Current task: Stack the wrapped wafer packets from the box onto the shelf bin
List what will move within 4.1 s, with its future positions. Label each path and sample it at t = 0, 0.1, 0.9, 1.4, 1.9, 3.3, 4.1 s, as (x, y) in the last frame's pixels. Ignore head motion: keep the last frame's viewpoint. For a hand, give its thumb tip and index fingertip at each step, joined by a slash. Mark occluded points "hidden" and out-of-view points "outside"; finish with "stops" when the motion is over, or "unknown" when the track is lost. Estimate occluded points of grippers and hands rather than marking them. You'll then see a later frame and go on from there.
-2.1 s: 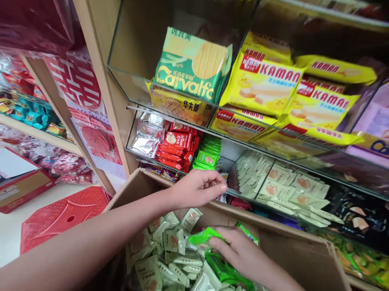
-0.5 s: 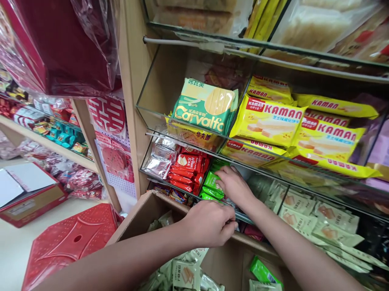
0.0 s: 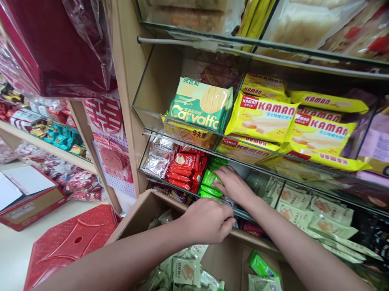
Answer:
bright green wafer packet: outside outside outside (249, 239) (267, 208) (220, 193) (220, 193)
left hand: (232, 221)/(226, 223) (232, 221)/(226, 223) (239, 225)/(234, 224) (247, 241)/(247, 220) (221, 194)/(221, 190) (210, 192)/(208, 192) (222, 201)/(227, 196)
right hand: (214, 183)/(212, 174) (218, 182)/(217, 175) outside (265, 248)/(256, 229) (277, 218)/(277, 207) (233, 195)/(233, 187) (257, 288)/(252, 278)

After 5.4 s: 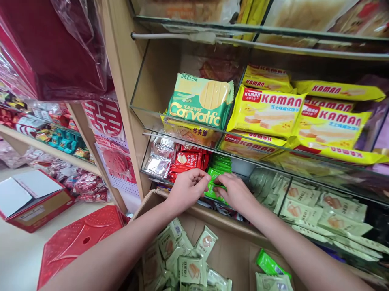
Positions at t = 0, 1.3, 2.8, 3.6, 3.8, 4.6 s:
bright green wafer packet: (215, 185) (221, 191) stops
bright green wafer packet: (272, 265) (258, 275) (247, 224) (270, 268) (268, 263) (254, 203)
left hand: (212, 178)/(211, 181) (223, 195)/(222, 196) (248, 209)/(229, 205) (237, 231)/(237, 240) (239, 224)/(237, 236) (217, 179)/(215, 180)
right hand: (216, 188)/(215, 187) (272, 278)/(269, 279) (269, 238)/(264, 228) unknown

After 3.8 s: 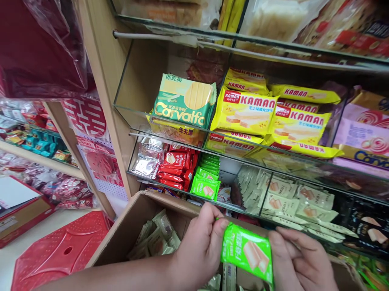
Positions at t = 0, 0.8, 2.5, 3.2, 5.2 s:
bright green wafer packet: (247, 252) (238, 198) (217, 187) hidden (208, 192)
left hand: (222, 220)/(221, 231) (203, 177)/(201, 179) (206, 188)/(211, 183) (229, 192)/(219, 172) (246, 289)/(240, 235)
right hand: (267, 233)/(275, 232) (248, 201)/(248, 196) (212, 200)/(209, 183) (237, 216)/(230, 199) (263, 288)/(259, 276)

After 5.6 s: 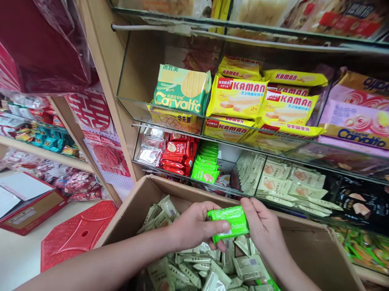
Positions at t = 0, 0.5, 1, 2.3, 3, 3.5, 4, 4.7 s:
bright green wafer packet: (228, 222) (235, 226) (226, 207) (208, 151) stops
bright green wafer packet: hidden hidden hidden hidden (273, 290) outside (268, 252) (218, 209)
left hand: (235, 225)/(226, 220) (219, 201)/(239, 215) (221, 219)/(218, 184) (195, 178)/(197, 179) (203, 186)/(203, 182) (200, 188)/(202, 185) (213, 192)/(218, 184) (208, 188)/(202, 201)
right hand: (242, 202)/(245, 218) (259, 217)/(253, 222) (239, 216)/(244, 194) (210, 149)/(215, 153) (280, 275)/(282, 289) outside/(260, 290) (274, 257)/(261, 237) (224, 212)/(224, 204)

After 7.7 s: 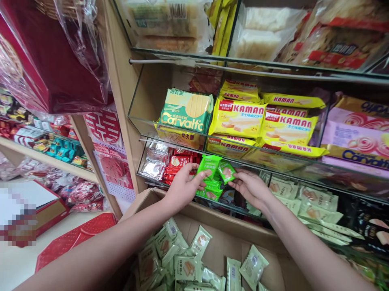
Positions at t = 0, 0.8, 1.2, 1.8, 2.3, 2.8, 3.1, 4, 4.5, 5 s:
bright green wafer packet: (227, 171) (225, 172) (214, 176) (215, 175) (214, 177) (216, 178) (215, 176) hidden hidden hidden
bright green wafer packet: (209, 167) (208, 183) (213, 187) (213, 187) (213, 187) (212, 189) (213, 187) (210, 188) stops
bright green wafer packet: hidden hidden hidden hidden hidden hidden hidden (222, 257) (219, 266) (219, 266)
pale green wafer packet: hidden hidden hidden hidden hidden hidden hidden hidden (235, 290) (242, 285)
left hand: (208, 172)/(204, 171) (205, 183)/(208, 176) (205, 185)/(210, 171) (207, 185)/(212, 169) (204, 191)/(210, 177) (207, 199)/(212, 179) (208, 191)/(212, 179) (207, 195)/(211, 182) (206, 196)/(211, 175) (204, 195)/(214, 187)
right hand: (232, 175)/(233, 171) (225, 178)/(229, 167) (211, 185)/(214, 171) (214, 181)/(214, 170) (237, 202)/(234, 194) (215, 175)/(219, 171) (216, 176)/(221, 172) (235, 264)/(233, 250) outside/(230, 265) (254, 290)/(248, 283)

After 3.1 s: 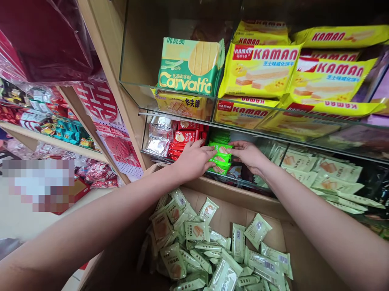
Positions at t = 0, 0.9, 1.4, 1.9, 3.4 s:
bright green wafer packet: hidden (227, 222) (224, 229) stops
pale green wafer packet: hidden hidden (238, 247) (245, 243) (238, 203)
left hand: (214, 165)/(217, 153) (213, 169)/(216, 156) (212, 170)/(216, 149) (211, 167)/(222, 159) (242, 217)/(238, 196)
right hand: (222, 150)/(227, 146) (238, 228)/(237, 217) (248, 248)/(234, 229) (256, 247)/(251, 242) (252, 207)/(246, 200)

